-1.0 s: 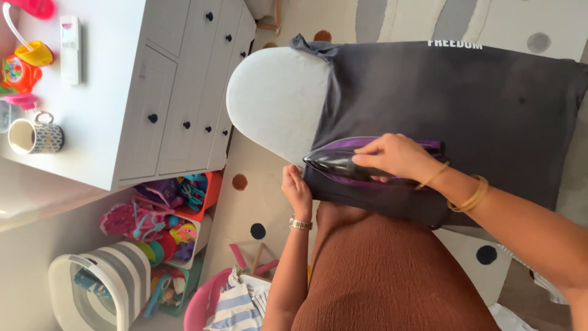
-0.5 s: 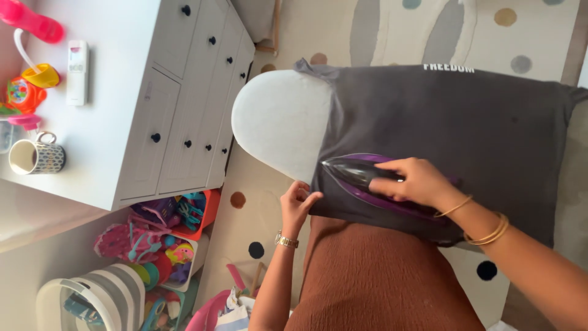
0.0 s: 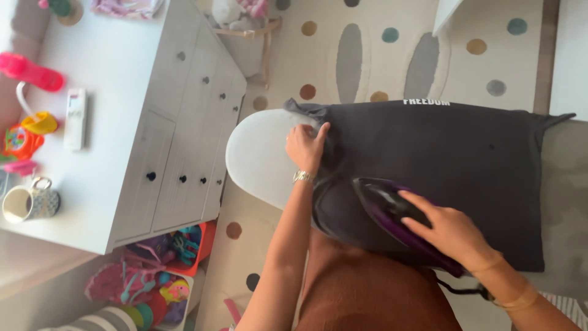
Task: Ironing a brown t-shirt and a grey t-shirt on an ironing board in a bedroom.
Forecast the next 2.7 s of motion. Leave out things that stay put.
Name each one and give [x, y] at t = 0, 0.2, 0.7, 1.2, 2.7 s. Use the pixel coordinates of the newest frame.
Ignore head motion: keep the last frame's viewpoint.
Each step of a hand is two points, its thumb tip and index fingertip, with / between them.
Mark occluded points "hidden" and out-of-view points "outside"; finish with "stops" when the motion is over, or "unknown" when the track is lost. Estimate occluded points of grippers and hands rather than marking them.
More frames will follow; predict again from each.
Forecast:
purple and black steam iron: [406, 222] [423, 217] [371, 164] [372, 183] [433, 217]
dark grey t-shirt with white lettering: [430, 175] [431, 168] [438, 163] [436, 165] [436, 170]
left hand: [325, 126]/[311, 131] [322, 118]/[312, 121] [315, 135]/[303, 142] [314, 228]/[310, 233] [303, 247]/[291, 244]
right hand: [404, 220]/[403, 191] [422, 212]/[425, 185] [363, 156]/[364, 132] [363, 177]/[360, 154] [437, 198]/[426, 194]

